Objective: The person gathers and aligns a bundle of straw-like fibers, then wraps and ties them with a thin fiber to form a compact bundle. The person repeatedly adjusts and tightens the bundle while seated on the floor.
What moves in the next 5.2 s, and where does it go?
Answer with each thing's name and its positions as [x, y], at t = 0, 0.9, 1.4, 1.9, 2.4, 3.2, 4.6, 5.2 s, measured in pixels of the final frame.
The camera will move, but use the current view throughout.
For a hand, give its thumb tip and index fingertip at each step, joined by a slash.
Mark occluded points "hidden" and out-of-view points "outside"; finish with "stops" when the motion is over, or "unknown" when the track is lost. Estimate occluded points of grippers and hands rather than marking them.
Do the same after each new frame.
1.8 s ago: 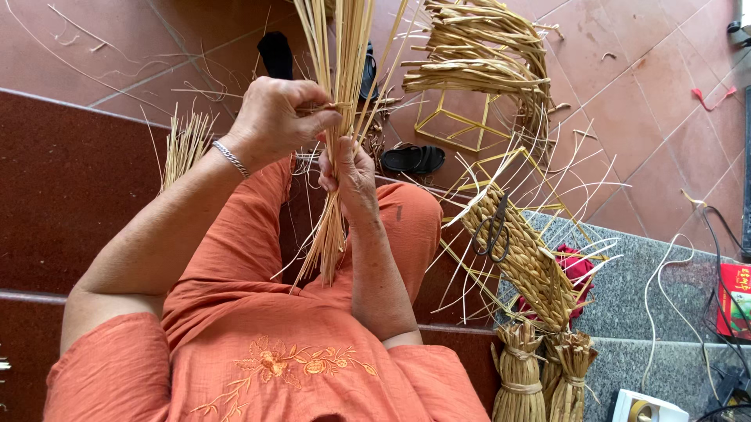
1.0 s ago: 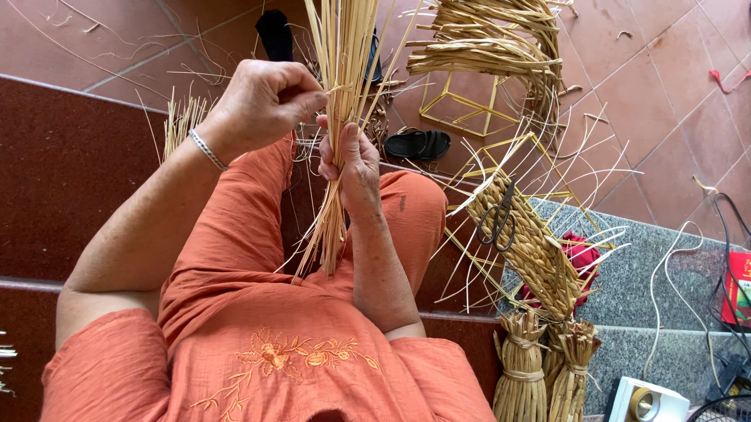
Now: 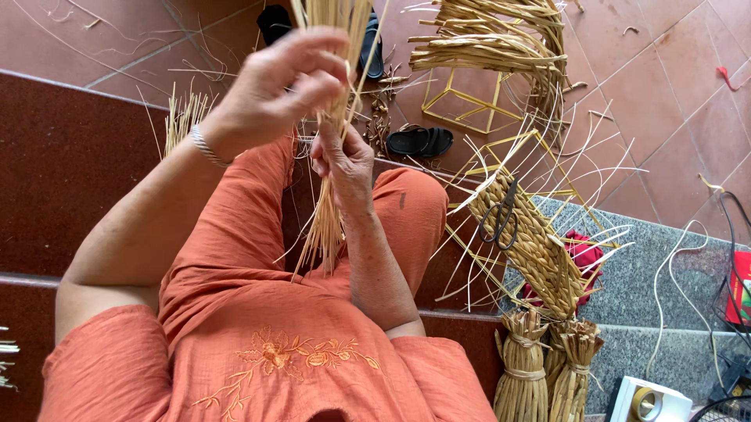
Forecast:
long bundle of thin straw fibers: [337, 94] [337, 91] [362, 95] [350, 91] [347, 97] [349, 91] [361, 96] [363, 103]
thin flat fiber tie: [340, 84] [322, 80] [249, 51] [296, 74] [331, 90] [342, 102] [332, 73] [346, 119]
left hand: [329, 83]/[345, 44] [297, 76]/[298, 85] [179, 39]/[191, 41] [345, 106]/[339, 101] [327, 87]/[325, 92] [329, 107]/[325, 96] [332, 107]/[331, 102] [327, 137]/[322, 147]
right hand: [329, 129]/[314, 125] [333, 128]/[312, 117] [342, 128]/[342, 102] [330, 134]/[333, 109] [337, 133]/[330, 109] [351, 126]/[329, 116] [344, 127]/[336, 120] [341, 121]/[344, 114]

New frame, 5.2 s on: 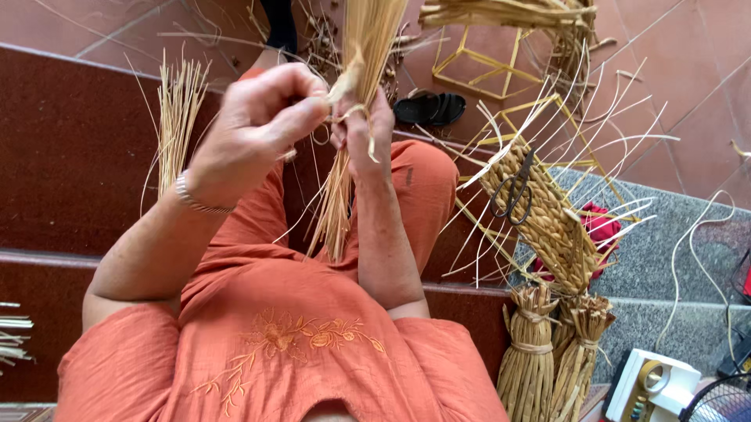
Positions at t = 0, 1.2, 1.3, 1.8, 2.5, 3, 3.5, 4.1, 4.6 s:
long bundle of thin straw fibers: [366, 70] [397, 110] [388, 101] [412, 88] [409, 85] [417, 89] [421, 94] [445, 102] [434, 108]
single pale straw strand: hidden hidden hidden hidden hidden hidden [384, 99] [327, 130] hidden
left hand: [325, 109]/[320, 121] [331, 190]/[328, 187] [318, 181]/[313, 179] [238, 212]/[238, 152] [233, 160]/[238, 148] [255, 157]/[255, 156] [265, 169]/[271, 170] [185, 180]/[186, 173] [146, 116]/[146, 106]
right hand: [343, 91]/[346, 83] [416, 86]/[396, 64] [406, 92]/[386, 60] [441, 60]/[431, 40] [443, 53]/[432, 40] [436, 55]/[422, 52] [442, 60]/[425, 58] [467, 68]/[457, 67] [443, 83]/[439, 70]

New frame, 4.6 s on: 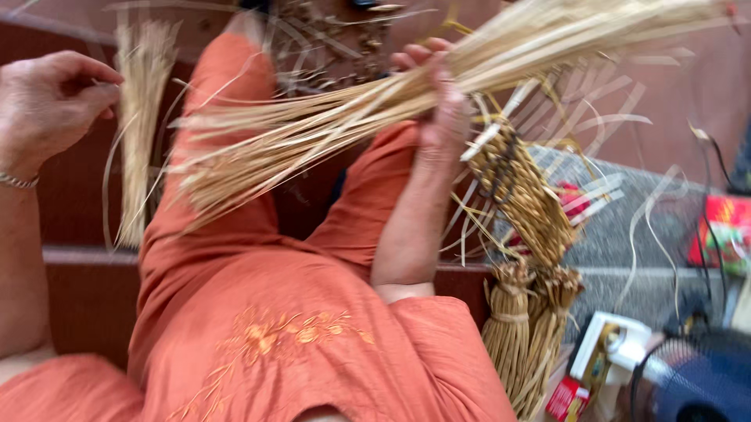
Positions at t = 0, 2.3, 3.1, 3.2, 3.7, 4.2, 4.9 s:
long bundle of thin straw fibers: [428, 84] [410, 22] [420, 22] [420, 23] [395, 63] [383, 56] [347, 52]
left hand: [114, 88]/[112, 78] outside outside outside [223, 125]/[189, 69] [297, 110]/[306, 106] [286, 97]/[285, 88]
right hand: [439, 59]/[434, 44] outside outside outside [413, 29]/[409, 9] [367, 46]/[353, 14] [363, 42]/[366, 25]

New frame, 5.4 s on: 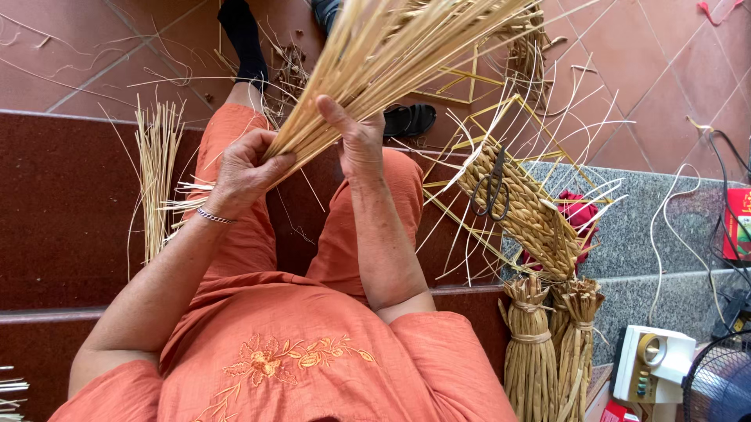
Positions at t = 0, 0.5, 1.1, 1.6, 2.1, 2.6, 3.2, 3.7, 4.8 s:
long bundle of thin straw fibers: [334, 100] [338, 114] [343, 124] [349, 121] [343, 117] [346, 117] [345, 115] [353, 107] [308, 103]
left hand: [291, 157]/[289, 146] [301, 152]/[304, 144] [288, 137]/[299, 138] [297, 145]/[293, 138] [297, 147]/[302, 141] [292, 143]/[296, 139] [297, 148]/[302, 140] [309, 172]/[311, 164] [279, 120]/[288, 125]
right hand: [329, 105]/[337, 88] [338, 102]/[346, 87] [342, 104]/[345, 90] [343, 108]/[349, 84] [345, 103]/[352, 91] [342, 100]/[339, 91] [346, 103]/[338, 80] [338, 98]/[330, 79] [340, 103]/[336, 88]

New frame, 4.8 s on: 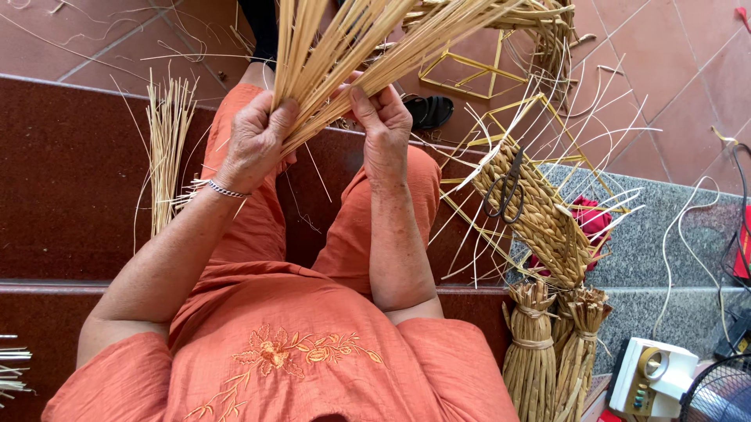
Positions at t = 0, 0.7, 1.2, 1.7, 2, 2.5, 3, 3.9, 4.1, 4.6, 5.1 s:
long bundle of thin straw fibers: [323, 88] [317, 81] [308, 81] [279, 58] [305, 68] [334, 75] [324, 117] [318, 125] [318, 132] [316, 142] [286, 130]
left hand: [292, 103]/[301, 109] [302, 107]/[293, 109] [292, 102]/[283, 109] [264, 88]/[265, 90] [283, 104]/[280, 112] [295, 115]/[289, 117] [274, 150]/[265, 148] [256, 160]/[255, 155] [258, 169]/[256, 162] [264, 174]/[262, 168] [241, 165]/[241, 165]
right hand: [357, 90]/[353, 74] [373, 96]/[394, 105] [380, 94]/[381, 98] [411, 89]/[454, 70] [385, 91]/[393, 58] [363, 93]/[358, 100] [516, 10]/outside outside outside unknown

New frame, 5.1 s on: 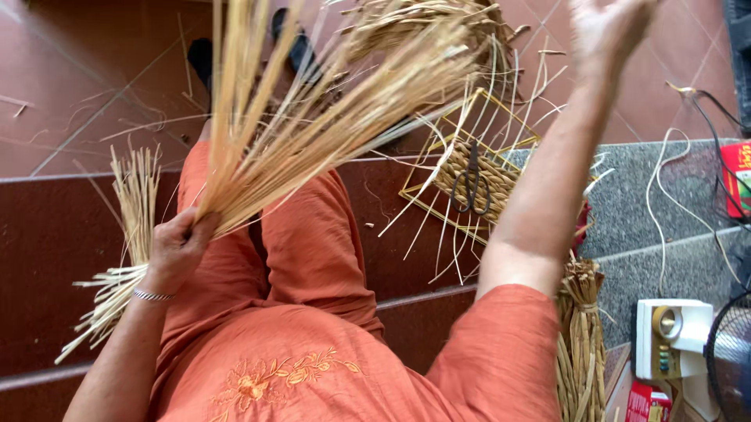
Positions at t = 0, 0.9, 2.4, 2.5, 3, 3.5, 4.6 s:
long bundle of thin straw fibers: [252, 176] [211, 155] [250, 154] [250, 156] [256, 157] [258, 150] [274, 144]
left hand: [215, 218]/[215, 218] [198, 191]/[201, 199] [226, 167]/[235, 165] [225, 167]/[233, 164] [219, 162]/[215, 151] [227, 165]/[226, 161] [253, 142]/[253, 145]
right hand: outside [475, 59]/[468, 58] [260, 142]/[254, 134] [268, 139]/[257, 135] [265, 145]/[251, 127] [243, 159]/[236, 130] [245, 158]/[246, 152]

